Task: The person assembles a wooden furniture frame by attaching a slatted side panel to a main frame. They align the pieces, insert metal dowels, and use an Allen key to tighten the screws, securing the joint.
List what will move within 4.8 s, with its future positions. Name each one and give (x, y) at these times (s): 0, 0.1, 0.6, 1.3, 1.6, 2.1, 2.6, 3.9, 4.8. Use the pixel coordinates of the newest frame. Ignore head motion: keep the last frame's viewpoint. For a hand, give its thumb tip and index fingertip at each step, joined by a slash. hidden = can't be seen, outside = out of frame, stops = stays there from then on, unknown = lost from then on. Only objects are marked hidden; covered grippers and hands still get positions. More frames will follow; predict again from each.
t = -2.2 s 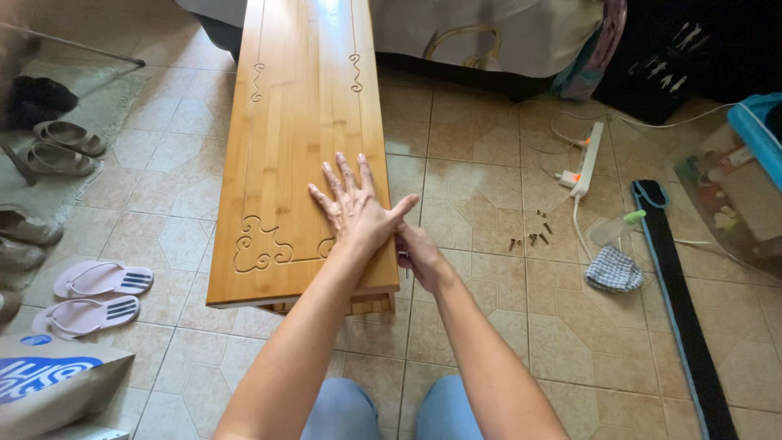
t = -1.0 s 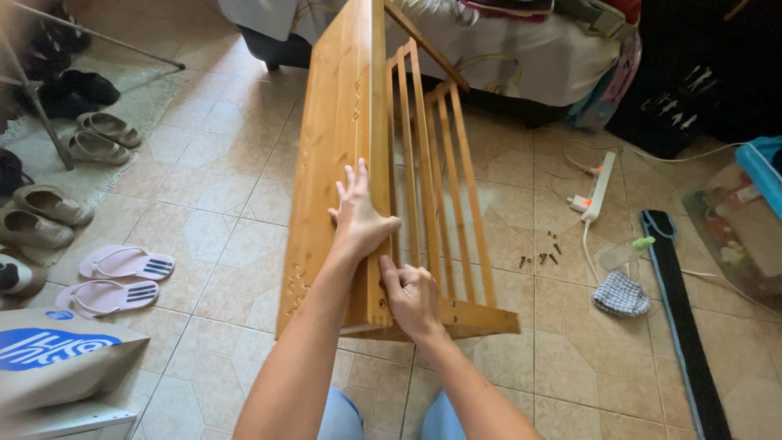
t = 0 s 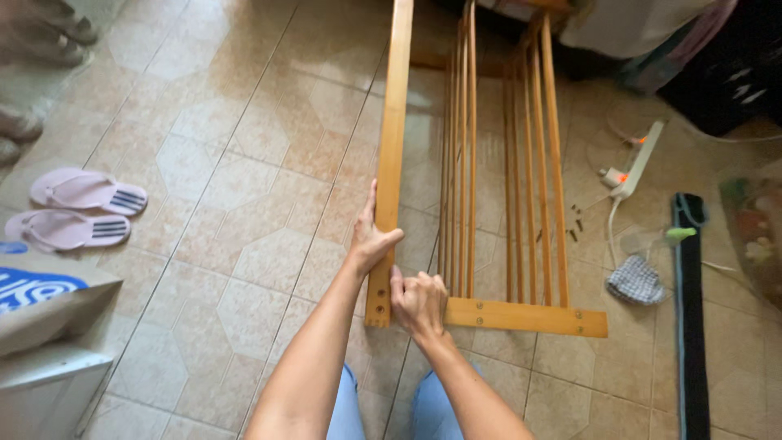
bamboo slatted rack: (470, 177) (477, 180) (476, 189) (474, 189) (475, 189) (481, 190) (468, 177) (476, 175) (488, 183)
left hand: (400, 230)/(371, 175) (399, 232)/(373, 178) (413, 235)/(379, 185) (406, 231)/(375, 183) (407, 230)/(376, 182) (405, 228)/(373, 182) (390, 208)/(365, 162) (392, 210)/(367, 165) (399, 214)/(387, 188)
right hand: (392, 270)/(400, 292) (398, 270)/(405, 289) (403, 277)/(415, 290) (411, 258)/(416, 276) (410, 257)/(414, 274) (405, 257)/(412, 267) (620, 222)/(626, 221) (624, 207)/(622, 198) (404, 269)/(407, 259)

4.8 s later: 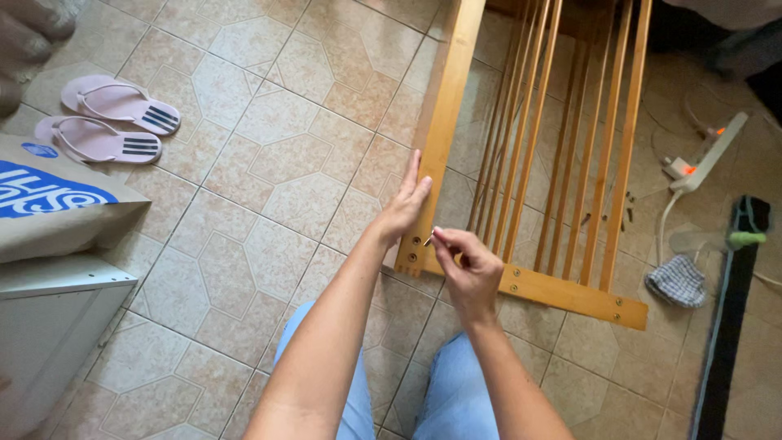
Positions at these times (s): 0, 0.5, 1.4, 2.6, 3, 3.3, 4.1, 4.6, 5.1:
bamboo slatted rack: (532, 153) (527, 135) (509, 127) (474, 41) outside outside (483, 52) (510, 114) (515, 110)
metal Allen key: hidden hidden hidden hidden hidden hidden (553, 161) (554, 175) (554, 189)
metal screw: (429, 240) (420, 236) (451, 212) stops
left hand: (430, 178)/(416, 148) (411, 198)/(414, 170) (422, 212)/(389, 165) (432, 148)/(382, 125) (431, 137)/(382, 120) (434, 144)/(384, 131) (430, 158)/(381, 141) (434, 153)/(380, 132) (434, 156)/(387, 131)
right hand: (436, 238)/(440, 227) (425, 241)/(426, 231) (461, 257)/(472, 272) (482, 154)/(502, 167) (484, 141)/(496, 151) (484, 143)/(498, 153) (488, 168)/(499, 178) (489, 164)/(496, 173) (484, 190)/(492, 194)

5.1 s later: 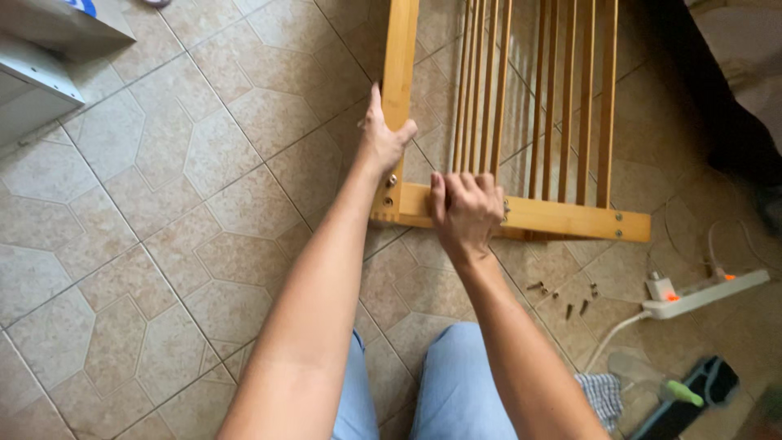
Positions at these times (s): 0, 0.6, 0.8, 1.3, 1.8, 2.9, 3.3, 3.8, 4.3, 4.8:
bamboo slatted rack: (507, 110) (495, 88) (492, 83) (493, 82) (490, 78) (493, 83) (493, 83) (487, 75) stops
metal Allen key: (505, 208) (504, 201) (507, 190) hidden hidden hidden (470, 203) (488, 173) (460, 184) (433, 195)
metal screw: (392, 181) (392, 181) (392, 181) (409, 190) (411, 191) (406, 192) stops
left hand: (413, 124)/(382, 80) (419, 138)/(374, 98) (421, 128)/(368, 87) (422, 129)/(371, 91) (394, 114)/(372, 84) (410, 196)/(408, 179) (409, 197)/(403, 165) (414, 115)/(367, 90) (426, 134)/(373, 86) (424, 134)/(369, 87)
right hand: (435, 173)/(445, 184) (442, 156)/(442, 171) (428, 161)/(439, 174) (403, 183)/(438, 189) (445, 158)/(445, 165) (496, 179)/(488, 157) (481, 187)/(491, 147) (481, 171)/(489, 152) (471, 165)/(470, 151) (418, 183)/(425, 185)

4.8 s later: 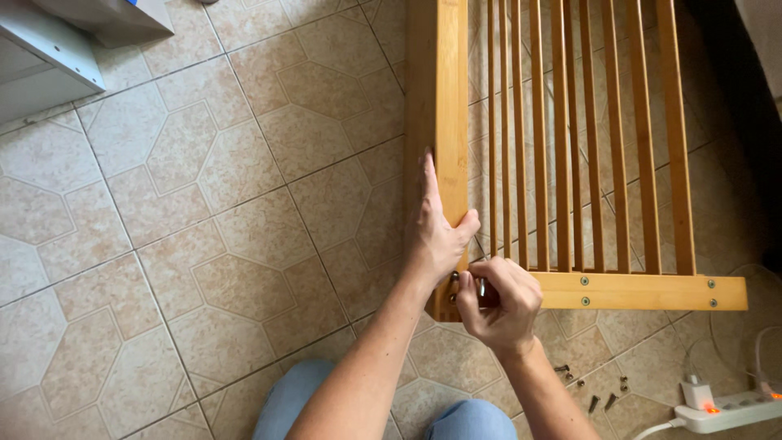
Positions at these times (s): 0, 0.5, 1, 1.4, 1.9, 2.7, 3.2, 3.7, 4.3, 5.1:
metal Allen key: (481, 287) (510, 246) (476, 275) (469, 271) (471, 273) (465, 275) hidden hidden (430, 246) (471, 263)
left hand: (475, 209)/(424, 150) (472, 209)/(420, 150) (474, 203)/(423, 147) (475, 202)/(424, 148) (474, 203)/(423, 148) (481, 200)/(425, 147) (464, 281)/(462, 261) (458, 278)/(458, 262) (487, 308)/(435, 231) (484, 300)/(423, 223)
right hand: (466, 270)/(473, 274) (506, 260)/(502, 226) (487, 279)/(482, 268) (472, 274)/(470, 262) (477, 275)/(476, 264) (474, 276)/(470, 269) (467, 280)/(469, 275) (465, 295)/(462, 274) (442, 261)/(441, 247) (488, 255)/(494, 248)

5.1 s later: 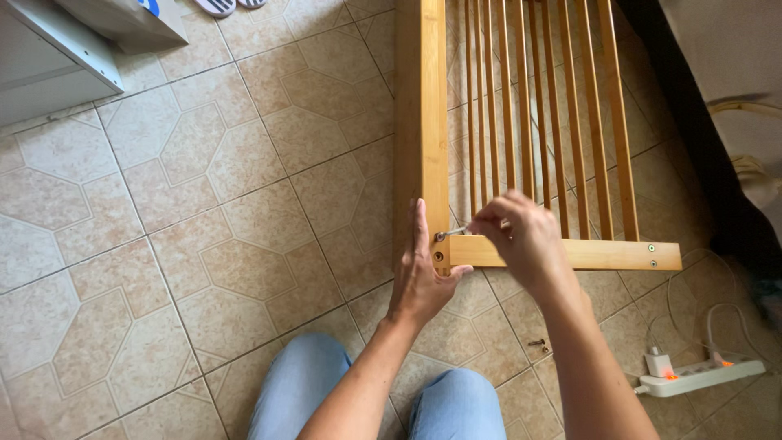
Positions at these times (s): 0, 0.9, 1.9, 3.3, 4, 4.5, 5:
metal Allen key: (457, 230) (453, 223) (452, 223) (417, 239) (444, 206) (451, 230) (438, 258)
right hand: (472, 222)/(477, 216) (449, 200)/(459, 193) (447, 200)/(449, 193) (437, 242)/(447, 244) (469, 218)/(438, 201) (443, 233)/(444, 226) (463, 247)/(462, 214)

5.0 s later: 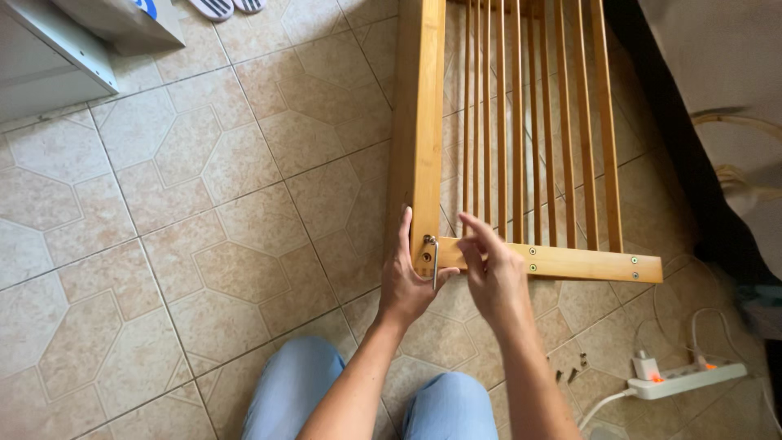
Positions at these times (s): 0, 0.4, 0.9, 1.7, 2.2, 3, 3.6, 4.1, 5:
metal Allen key: (436, 260) (436, 260) (436, 260) (415, 207) (441, 212) (437, 251) (441, 215) (428, 238) (434, 240)
left hand: (456, 266)/(404, 206) (458, 270)/(405, 202) (456, 265)/(404, 198) (443, 262)/(405, 198) (455, 268)/(405, 200) (455, 265)/(407, 197) (454, 262)/(406, 195) (439, 258)/(403, 195) (441, 264)/(403, 199)
right hand: (459, 249)/(458, 216) (462, 273)/(460, 227) (458, 261)/(459, 218) (429, 216)/(438, 218) (462, 213)/(442, 187) (460, 245)/(441, 219) (441, 200)/(440, 180) (415, 273)/(409, 259) (428, 256)/(426, 237)

